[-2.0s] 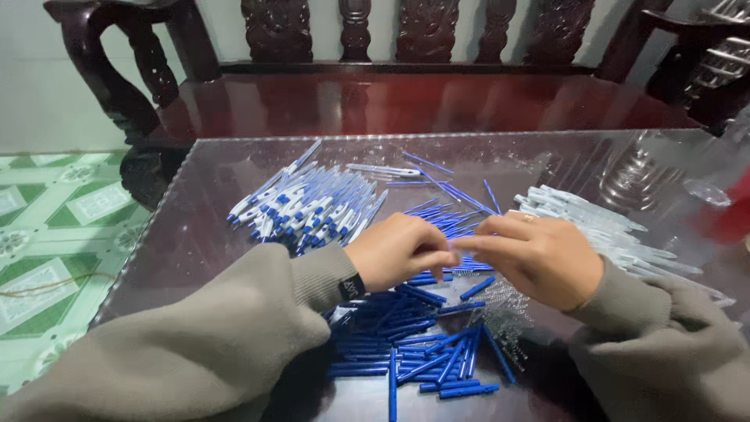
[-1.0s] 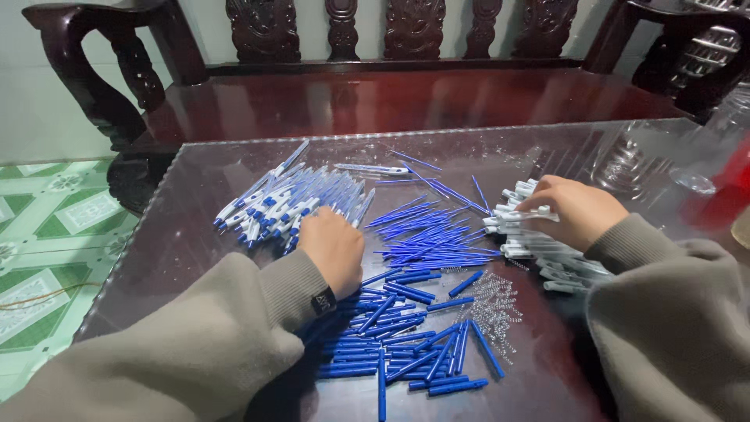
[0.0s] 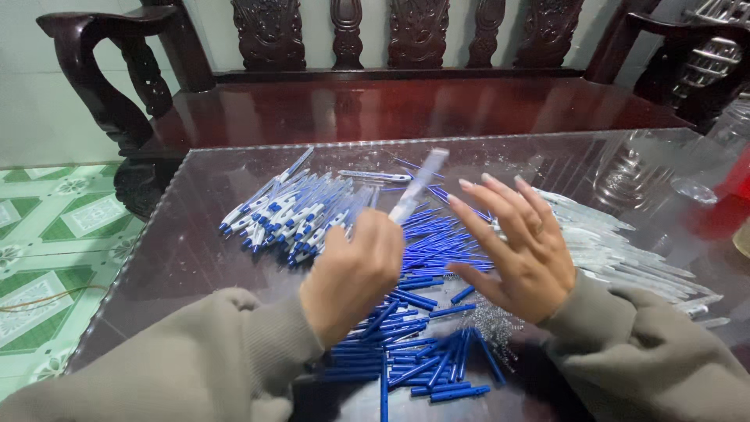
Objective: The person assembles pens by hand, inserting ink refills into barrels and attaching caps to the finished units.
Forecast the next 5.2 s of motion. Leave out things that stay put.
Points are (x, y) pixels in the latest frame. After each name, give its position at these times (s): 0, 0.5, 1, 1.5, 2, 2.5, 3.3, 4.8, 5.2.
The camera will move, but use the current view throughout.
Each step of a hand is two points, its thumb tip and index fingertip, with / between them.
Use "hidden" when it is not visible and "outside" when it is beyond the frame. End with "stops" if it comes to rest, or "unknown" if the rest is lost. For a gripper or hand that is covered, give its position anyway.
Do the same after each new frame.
clear pen with white grip: (410, 197) (439, 270) (471, 259) (498, 250) (520, 242) (538, 265) hidden hidden hidden
clear pen with white grip: hidden hidden hidden hidden hidden hidden (368, 228) (433, 257) hidden
left hand: (381, 235)/(377, 230) (439, 270)/(408, 262) (373, 268)/(359, 284) (420, 264)/(398, 236) (377, 206)/(373, 219) (383, 241)/(366, 223) (351, 251)/(352, 258) (411, 247)/(410, 253) (410, 256)/(393, 268)
right hand: (446, 266)/(447, 202) (458, 275)/(441, 253) (486, 253)/(443, 240) (473, 241)/(443, 230) (518, 251)/(491, 254) (527, 278)/(521, 270) (500, 224)/(496, 206) (453, 264)/(436, 249) (461, 264)/(432, 250)

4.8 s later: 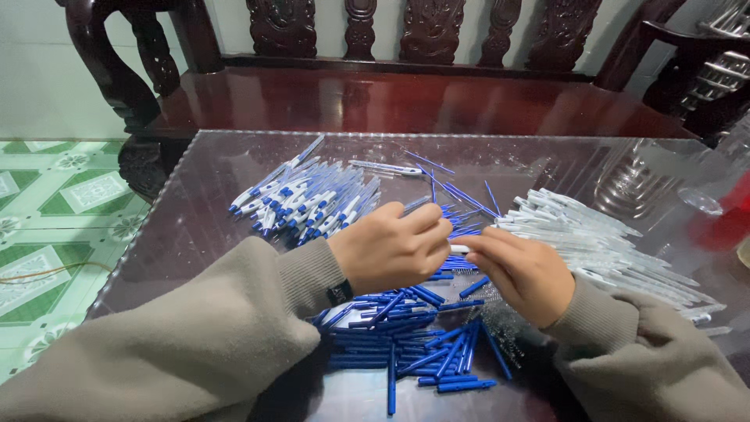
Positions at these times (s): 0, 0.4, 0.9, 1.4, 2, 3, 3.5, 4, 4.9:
clear pen with white grip: (452, 249) hidden hidden hidden (538, 259) hidden hidden hidden hidden
clear pen with white grip: hidden hidden hidden hidden hidden hidden (456, 281) (429, 293) hidden
left hand: (433, 238)/(431, 244) (430, 247)/(411, 258) (381, 260)/(365, 273) (441, 253)/(433, 252) (398, 217)/(399, 188) (389, 198)/(385, 193) (460, 303)/(457, 279) (417, 310)/(399, 291) (388, 284)/(368, 291)
right hand: (471, 257)/(455, 242) (480, 257)/(451, 242) (501, 240)/(470, 231) (493, 247)/(453, 237) (526, 264)/(512, 264) (515, 222)/(516, 190) (472, 289)/(452, 272) (449, 301)/(440, 280) (485, 249)/(459, 240)

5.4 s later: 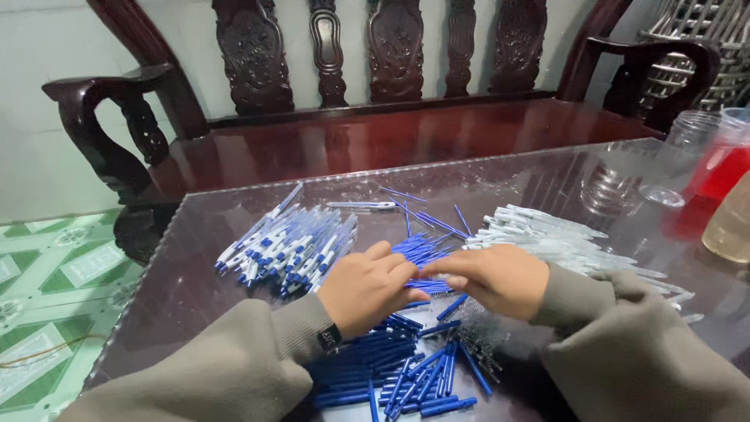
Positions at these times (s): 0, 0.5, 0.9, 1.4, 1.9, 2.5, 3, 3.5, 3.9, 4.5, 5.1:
clear pen with white grip: hidden (504, 270) (509, 250) (507, 223) hidden hidden hidden hidden hidden hidden hidden
clear pen with white grip: hidden hidden hidden hidden hidden (401, 250) (401, 266) (437, 269) (463, 271) (498, 274) (508, 238)
left hand: (426, 291)/(408, 277) (377, 249)/(367, 250) (341, 258)/(321, 243) (332, 272)/(326, 264) (336, 267)/(328, 266) (377, 242)/(380, 241) (400, 267)/(387, 262) (363, 284)/(343, 309) (398, 296)/(370, 292) (380, 258)/(365, 248) (344, 262)/(338, 245)
right hand: (448, 279)/(423, 273) (486, 277)/(466, 274) (506, 257)/(495, 248) (496, 238)/(488, 217) (473, 234)/(466, 206) (418, 268)/(402, 240) (427, 272)/(399, 256) (455, 244)/(441, 241) (439, 263)/(422, 265) (484, 286)/(476, 275) (496, 250)/(494, 239)

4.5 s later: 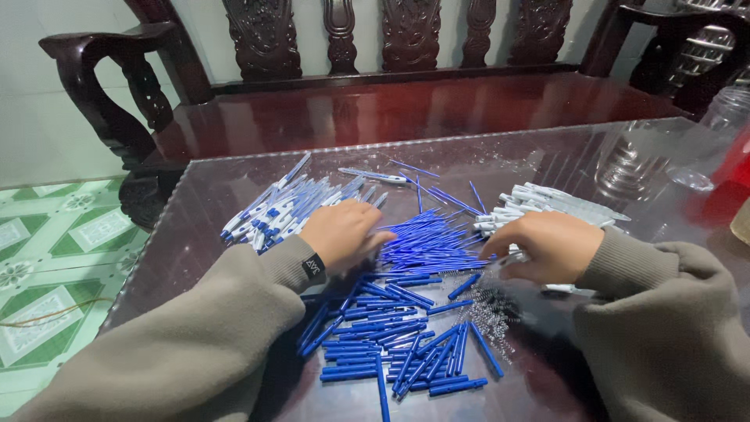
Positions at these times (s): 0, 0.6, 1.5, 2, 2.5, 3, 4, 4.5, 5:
clear pen with white grip: (516, 257) (526, 220) hidden hidden hidden hidden hidden hidden hidden
clear pen with white grip: hidden hidden hidden (370, 201) (430, 251) (461, 248) (516, 244) (532, 237) (526, 219)
left hand: (390, 236)/(374, 225) (351, 239)/(346, 221) (356, 232)/(350, 228) (355, 218)/(346, 215) (404, 253)/(406, 250) (410, 250)/(397, 275) (401, 260)/(386, 261) (371, 240)/(357, 224) (351, 230)/(352, 234)
right hand: (500, 269)/(491, 257) (513, 231)/(510, 221) (473, 234)/(473, 216) (465, 230)/(457, 208) (442, 254)/(428, 245) (459, 251)/(432, 244) (501, 253)/(481, 256) (522, 243)/(511, 240) (520, 236)/(507, 219)

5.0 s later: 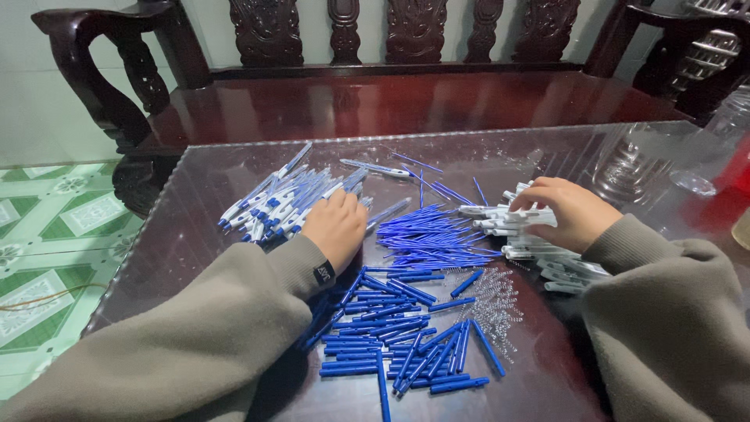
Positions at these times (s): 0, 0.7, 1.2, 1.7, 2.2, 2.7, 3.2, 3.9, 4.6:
clear pen with white grip: hidden (446, 253) (472, 248) (495, 243) (516, 239) (530, 261) (545, 218) hidden hidden
left hand: (353, 221)/(353, 225) (413, 255)/(418, 249) (395, 235)/(380, 246) (444, 258)/(421, 264) (407, 227)/(395, 242) (374, 229)/(362, 215) (360, 226)/(348, 225) (464, 332)/(457, 308) (417, 320)/(401, 312)
right hand: (526, 233)/(513, 216) (460, 260)/(436, 235) (479, 234)/(453, 218) (472, 256)/(431, 246) (498, 244)/(476, 236) (527, 268)/(521, 263) (529, 227)/(526, 221) (471, 357)/(444, 260) (435, 320)/(419, 296)

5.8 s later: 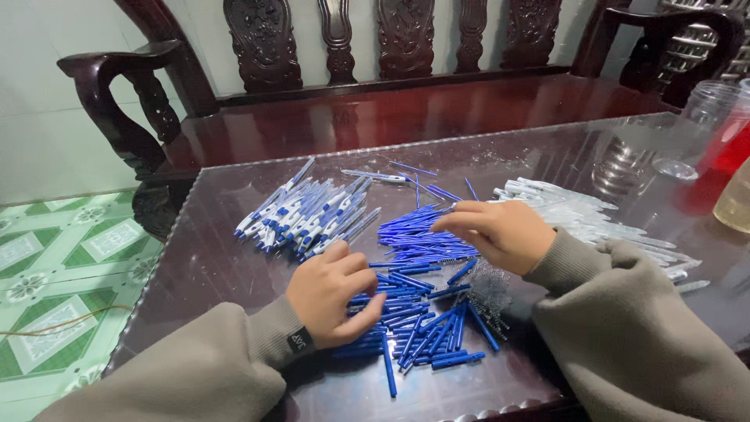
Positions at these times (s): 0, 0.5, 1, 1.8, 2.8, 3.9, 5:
clear pen with white grip: hidden hidden (520, 247) (519, 202) hidden hidden hidden
clear pen with white grip: hidden hidden hidden hidden (416, 242) hidden (532, 213)
left hand: (387, 298)/(370, 295) (406, 238)/(400, 241) (389, 233)/(381, 219) (366, 224)/(361, 224) (382, 240)/(382, 241) (380, 298)/(349, 284) (348, 248)/(344, 232)
right hand: (454, 229)/(435, 229) (469, 240)/(452, 233) (509, 260)/(505, 251) (504, 220)/(498, 189) (438, 248)/(428, 233) (454, 228)/(422, 217) (521, 226)/(515, 216)

